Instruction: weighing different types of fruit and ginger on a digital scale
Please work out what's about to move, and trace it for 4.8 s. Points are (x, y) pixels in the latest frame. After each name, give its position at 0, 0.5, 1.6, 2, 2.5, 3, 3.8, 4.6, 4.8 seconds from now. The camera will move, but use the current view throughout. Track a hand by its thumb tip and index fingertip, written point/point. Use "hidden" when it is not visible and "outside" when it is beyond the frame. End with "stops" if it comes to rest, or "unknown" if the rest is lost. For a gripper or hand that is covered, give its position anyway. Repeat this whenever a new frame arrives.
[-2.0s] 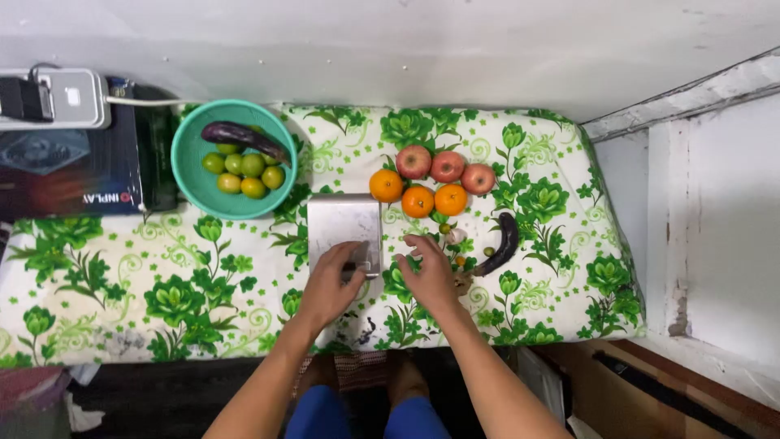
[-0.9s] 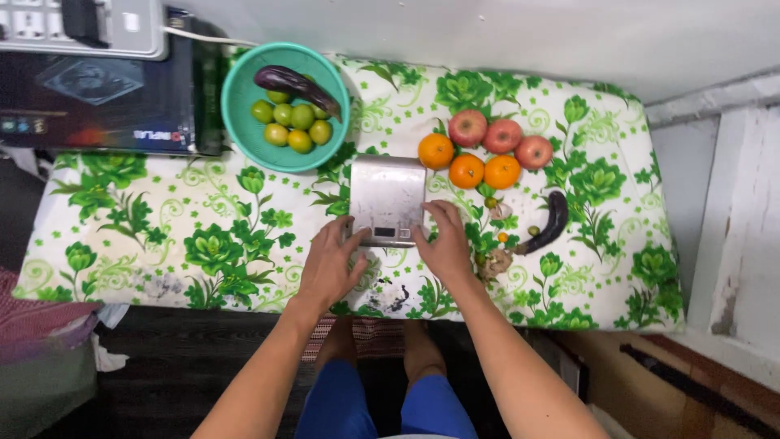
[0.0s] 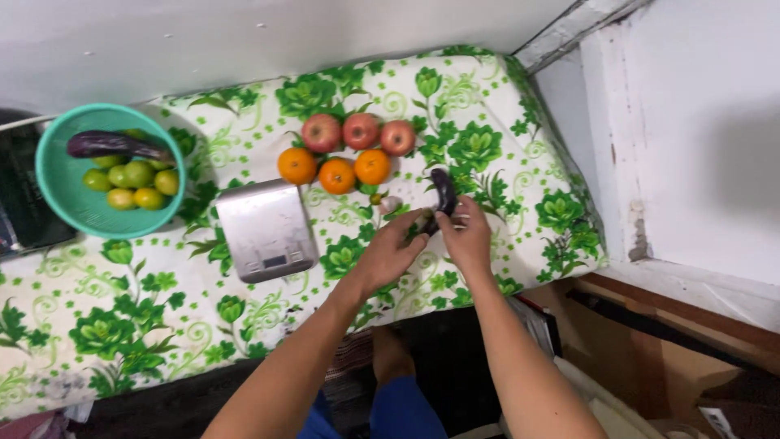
curved dark purple eggplant: (445, 201) (435, 191) (269, 214) (274, 216) (281, 216) (266, 202) (262, 207) stops
left hand: (425, 239)/(424, 210) (441, 212)/(428, 189) (242, 249)/(230, 215) (245, 251)/(238, 217) (246, 253)/(243, 219) (238, 265)/(214, 233) stops
right hand: (439, 214)/(459, 197) (431, 211)/(443, 189) (260, 239)/(263, 208) (265, 241)/(270, 212) (273, 237)/(275, 210) (268, 219)/(258, 199) stops

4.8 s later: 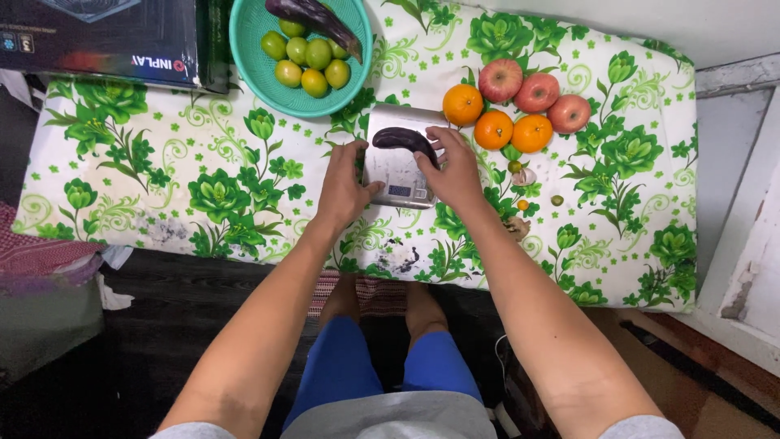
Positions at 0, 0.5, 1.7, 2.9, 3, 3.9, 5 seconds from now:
curved dark purple eggplant: (409, 140) (408, 142) (321, 47) (304, 48) stops
left hand: (381, 188)/(365, 144) (387, 156)/(379, 125) (292, 59)/(263, 35) (448, 262)/(418, 180) (461, 278)/(428, 191) (490, 391)/(448, 269) (492, 363)/(448, 259)
right hand: (418, 155)/(426, 130) (415, 162)/(422, 135) (319, 57)/(317, 23) (492, 249)/(532, 202) (514, 264)/(555, 216) (554, 360)/(619, 301) (551, 348)/(605, 290)

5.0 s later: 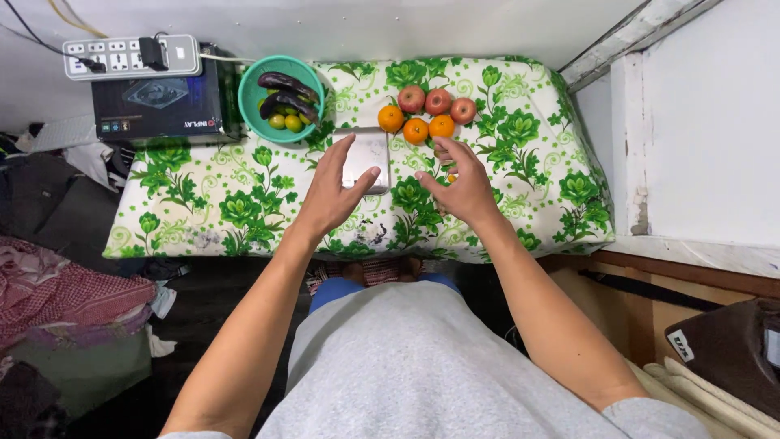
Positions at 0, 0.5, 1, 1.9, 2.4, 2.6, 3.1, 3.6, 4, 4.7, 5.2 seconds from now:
knobby ginger root: (446, 199) (446, 199) (446, 199) (446, 199) (447, 197) (451, 187) (378, 160) (361, 135) stops
left hand: (376, 173)/(350, 135) (423, 153)/(396, 120) (457, 148)/(432, 121) (454, 169)/(436, 158) (442, 175)/(429, 165) (433, 172)/(424, 164) (362, 160)/(364, 147) (340, 130)/(346, 122) (335, 141)/(341, 128) (336, 175)/(343, 163) (330, 171)/(340, 152)
right hand: (418, 176)/(435, 139) (464, 164)/(479, 130) (492, 163)/(503, 136) (461, 187)/(462, 170) (454, 184)/(458, 173) (454, 173)/(457, 163) (385, 148)/(388, 145) (366, 135)/(372, 134) (367, 137)/(372, 134) (376, 144)/(380, 138) (384, 149)/(386, 139)

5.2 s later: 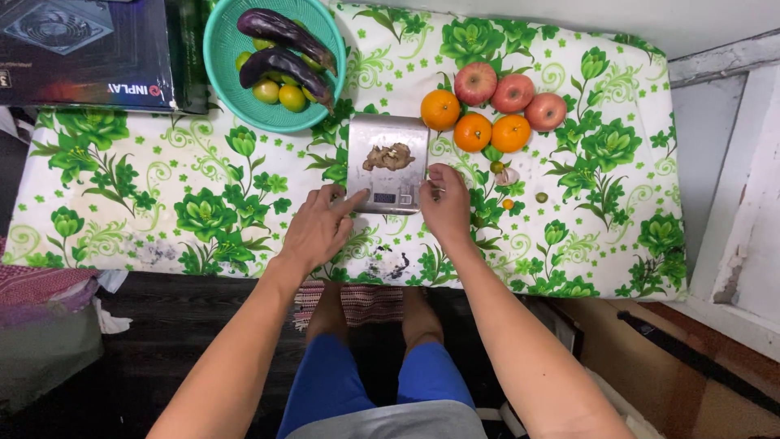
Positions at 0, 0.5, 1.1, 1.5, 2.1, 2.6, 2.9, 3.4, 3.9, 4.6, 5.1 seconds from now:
knobby ginger root: (389, 157) (389, 157) (389, 157) (393, 158) (369, 143) (281, 104) (287, 106) (295, 115) stops
small green calamansi: (541, 198) (541, 198) (541, 198) (541, 198) (541, 198) (541, 198) (541, 198) (541, 198) (541, 198) (529, 208) (486, 187)
left hand: (346, 219)/(363, 189) (351, 212)/(365, 182) (358, 199)/(358, 163) (367, 196)/(369, 152) (340, 188)/(336, 136) (256, 133)/(235, 91) (260, 136)/(242, 91) (281, 147)/(271, 109) (426, 173)/(430, 148) (495, 235)/(500, 217) (490, 197)/(491, 179)
right hand: (426, 184)/(431, 169) (427, 182)/(432, 166) (416, 171)/(423, 150) (405, 166)/(410, 142) (380, 144)/(381, 125) (281, 123)/(287, 92) (285, 126)/(295, 92) (330, 137)/(334, 117) (469, 167)/(482, 157) (526, 213)/(540, 195) (500, 207)/(501, 192)

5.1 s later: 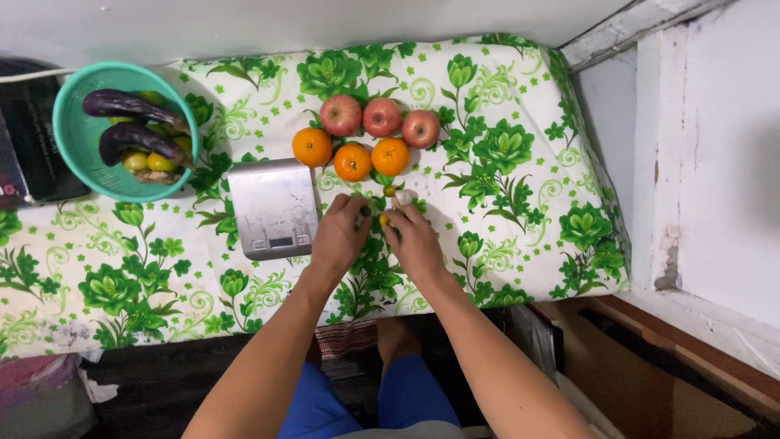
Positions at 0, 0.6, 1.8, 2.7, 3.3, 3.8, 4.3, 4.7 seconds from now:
small green calamansi: (366, 211) (357, 208) (244, 201) (250, 204) (249, 203) (245, 201) (111, 183) hidden
small garlic bulb: (401, 199) (398, 197) (424, 192) stops
left hand: (368, 221)/(366, 203) (347, 234)/(347, 214) (228, 281)/(238, 248) (218, 277)/(220, 233) (243, 230)/(237, 198) (245, 212)/(241, 194) (127, 188)/(102, 174) (113, 194)/(99, 176)
right hand: (386, 229)/(385, 214) (374, 226)/(381, 206) (252, 213)/(244, 190) (322, 258)/(337, 218) (322, 256)/(336, 216) (324, 259)/(338, 218) (325, 262)/(339, 222) (333, 266)/(340, 224)

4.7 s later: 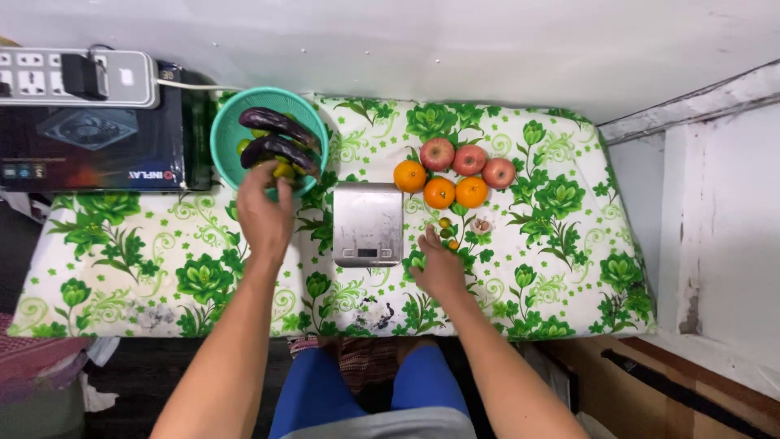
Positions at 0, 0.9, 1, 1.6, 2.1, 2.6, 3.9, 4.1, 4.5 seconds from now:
left hand: (283, 181)/(277, 165) (357, 342)/(337, 264) (366, 356)/(339, 272) (347, 387)/(309, 294) (346, 409)/(314, 314) (385, 389)/(351, 297) (401, 290)/(386, 216) (399, 261)/(385, 192) (400, 221)/(396, 171)
right hand: (412, 271)/(420, 237) (425, 334)/(448, 277) (422, 349)/(450, 287) (425, 365)/(460, 302) (432, 389)/(480, 327) (468, 369)/(517, 308) (441, 275)/(474, 235) (424, 251)/(455, 211) (415, 211)/(443, 178)

